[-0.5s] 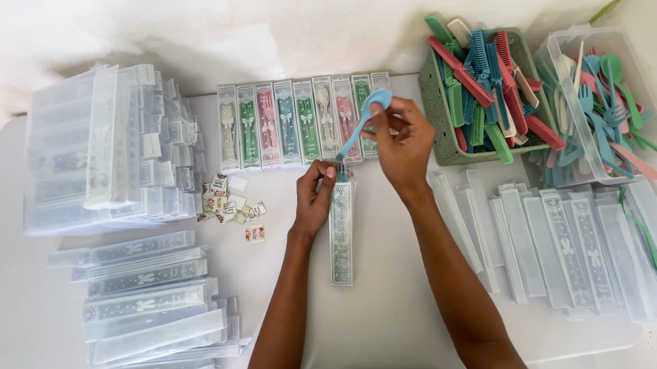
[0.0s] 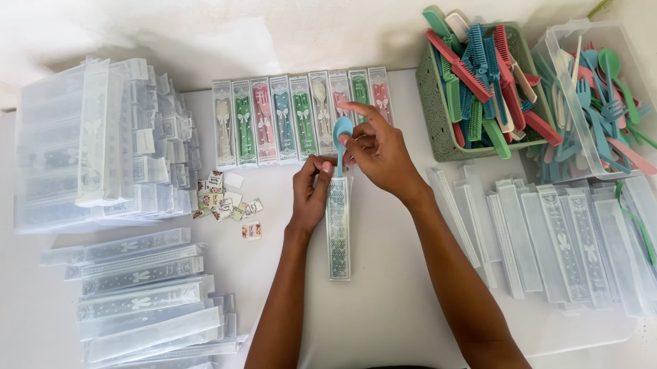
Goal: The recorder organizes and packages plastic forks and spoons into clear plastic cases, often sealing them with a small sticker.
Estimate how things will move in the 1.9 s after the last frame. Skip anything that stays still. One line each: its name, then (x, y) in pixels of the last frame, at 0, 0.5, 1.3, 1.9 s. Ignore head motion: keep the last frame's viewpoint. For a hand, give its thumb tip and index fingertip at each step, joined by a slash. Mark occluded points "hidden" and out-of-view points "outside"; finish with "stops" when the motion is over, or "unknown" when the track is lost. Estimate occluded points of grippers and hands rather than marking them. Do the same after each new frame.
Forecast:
right hand: (344, 139)/(341, 112) (336, 154)/(334, 159) (340, 164)/(340, 171) (339, 169)/(340, 159)

